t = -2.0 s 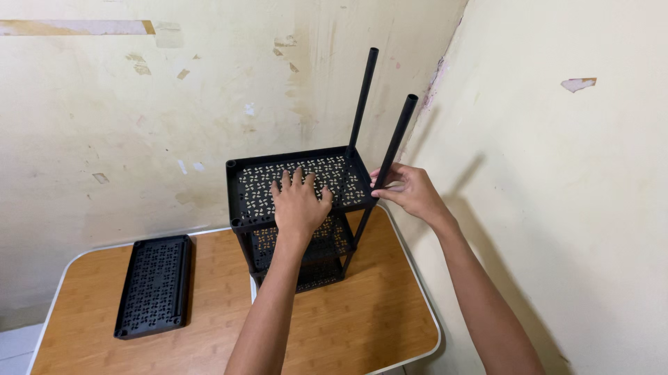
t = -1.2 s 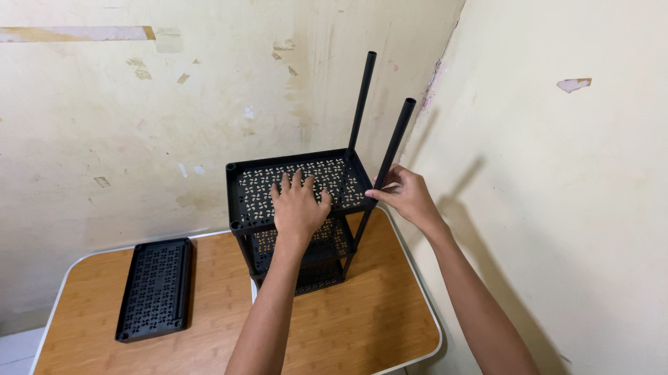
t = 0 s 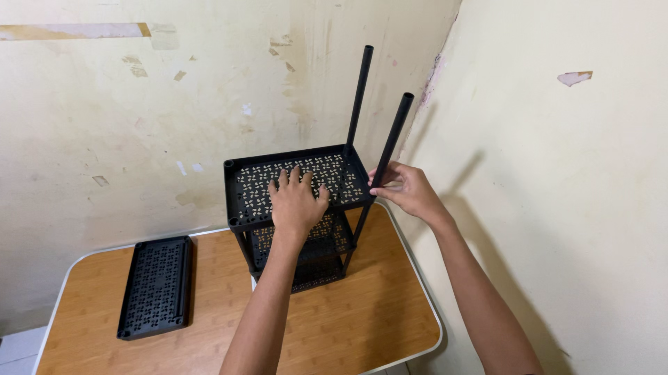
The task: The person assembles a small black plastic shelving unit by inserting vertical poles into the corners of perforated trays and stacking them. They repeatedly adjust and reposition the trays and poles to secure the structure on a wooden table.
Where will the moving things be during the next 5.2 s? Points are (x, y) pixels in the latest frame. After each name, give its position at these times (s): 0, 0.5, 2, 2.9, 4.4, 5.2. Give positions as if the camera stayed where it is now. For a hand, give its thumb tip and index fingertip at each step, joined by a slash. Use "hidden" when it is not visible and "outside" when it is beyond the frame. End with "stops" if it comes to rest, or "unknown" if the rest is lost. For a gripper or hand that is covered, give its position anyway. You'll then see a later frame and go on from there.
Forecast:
black plastic pole: (391, 142) (391, 138) (385, 128) (387, 134) (388, 140) (390, 144)
right hand: (371, 193)/(371, 177) (369, 189)/(369, 168) (369, 178)/(374, 166) (366, 181)/(373, 171) (368, 189)/(377, 180) (367, 194)/(372, 180)

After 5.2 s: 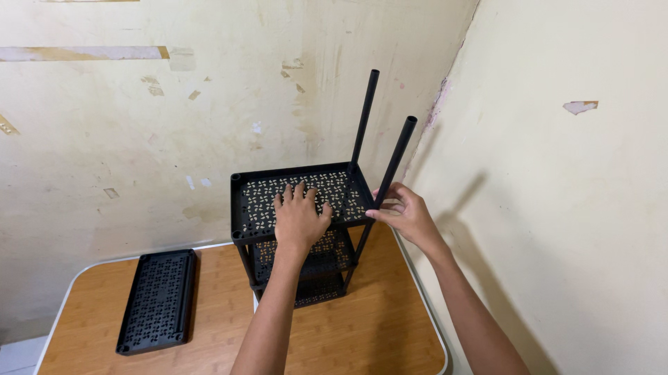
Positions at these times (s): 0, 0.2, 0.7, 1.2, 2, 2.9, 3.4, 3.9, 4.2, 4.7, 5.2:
left hand: (325, 204)/(311, 190) (325, 203)/(313, 189) (327, 202)/(321, 199) (331, 210)/(324, 216) (331, 204)/(324, 209) stops

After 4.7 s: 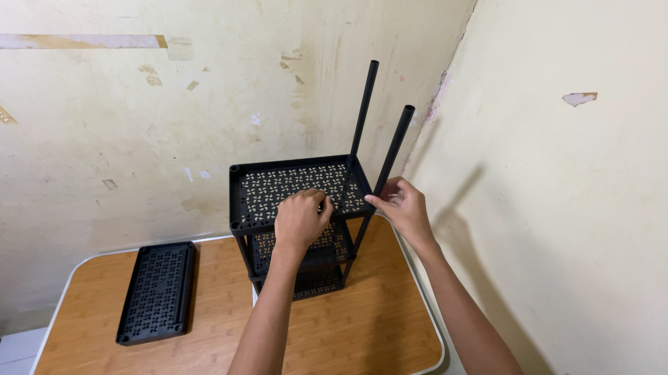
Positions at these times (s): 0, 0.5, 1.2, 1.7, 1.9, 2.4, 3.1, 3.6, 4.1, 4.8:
black plastic pole: (392, 152) (394, 153) (358, 154) (246, 179) (189, 202) (121, 258) (173, 281) (186, 275) (153, 261) (159, 272)
left hand: (328, 198)/(321, 204) (330, 197)/(322, 203) (332, 196)/(330, 184) (255, 222)/(252, 201) (207, 245)/(200, 227) (143, 295)/(135, 286) (173, 311)/(168, 306) (183, 298)/(179, 287) (149, 265)/(147, 250) (121, 181)/(118, 161)
right hand: (369, 198)/(378, 191) (370, 199)/(377, 188) (352, 204)/(363, 167) (259, 233)/(258, 194) (209, 257)/(200, 222) (162, 286)/(150, 261) (186, 286)/(182, 267) (200, 291)/(194, 273) (177, 259)/(171, 236) (128, 173)/(115, 150)

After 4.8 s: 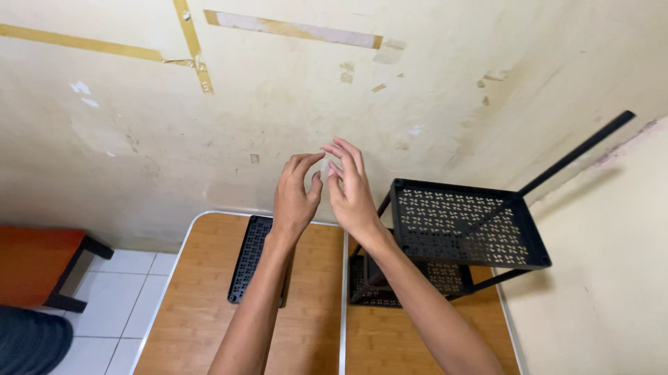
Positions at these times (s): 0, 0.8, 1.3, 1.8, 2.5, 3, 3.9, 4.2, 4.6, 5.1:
black plastic shelving unit: (444, 248) (432, 255) (435, 276) (444, 299) (448, 259) (457, 244) (452, 236) stops
black plastic pole: (574, 155) (574, 155) (574, 155) (494, 149) (438, 152) (431, 182) (455, 182) (453, 182) (455, 182) (452, 177)
left hand: (317, 174)/(321, 153) (430, 193)/(431, 187) (453, 229)/(438, 211) (472, 198)/(460, 193) (431, 190)/(423, 187) (430, 217)/(428, 216) (449, 222)/(451, 205) (446, 219)/(446, 208) (452, 217)/(454, 208) (446, 216)/(451, 201)
right hand: (331, 169)/(327, 143) (526, 247)/(538, 214) (537, 235)/(518, 201) (499, 219)/(480, 200) (531, 230)/(510, 206) (477, 207)/(479, 185) (463, 237)/(462, 195) (460, 238)/(461, 194) stops

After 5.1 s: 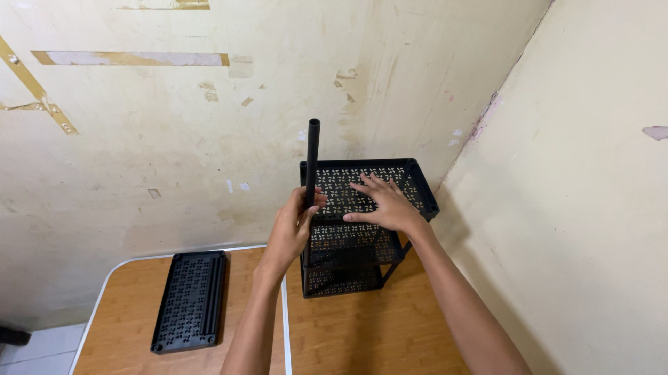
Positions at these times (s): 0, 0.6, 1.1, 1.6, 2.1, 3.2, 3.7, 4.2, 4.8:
left hand: (316, 204)/(318, 190) (315, 207)/(312, 190) (317, 208)/(312, 191) (317, 209)/(311, 193) (320, 212)/(313, 195) (325, 210)/(320, 194) (333, 210)/(325, 190) (325, 210)/(319, 198) (323, 212)/(323, 198)
right hand: (346, 222)/(352, 184) (350, 222)/(361, 194) (372, 203)/(371, 188) (373, 204)/(371, 188) (374, 206)/(369, 188) stops

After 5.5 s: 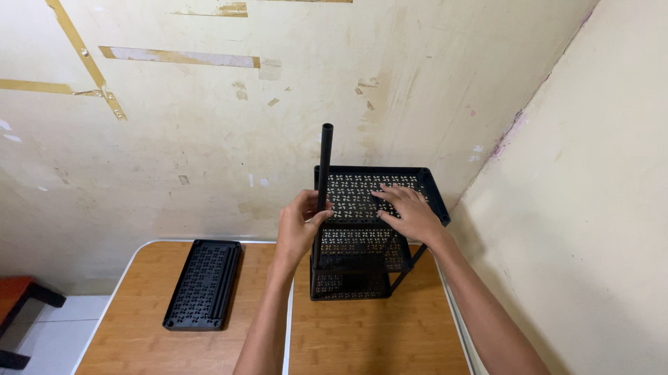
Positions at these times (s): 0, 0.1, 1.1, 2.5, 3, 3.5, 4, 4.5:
right hand: (378, 214)/(375, 192) (381, 213)/(373, 193) (367, 223)/(371, 198) (398, 210)/(399, 200) (417, 208)/(424, 194) (416, 209)/(424, 194) (415, 209)/(418, 191) (417, 211)/(419, 192)

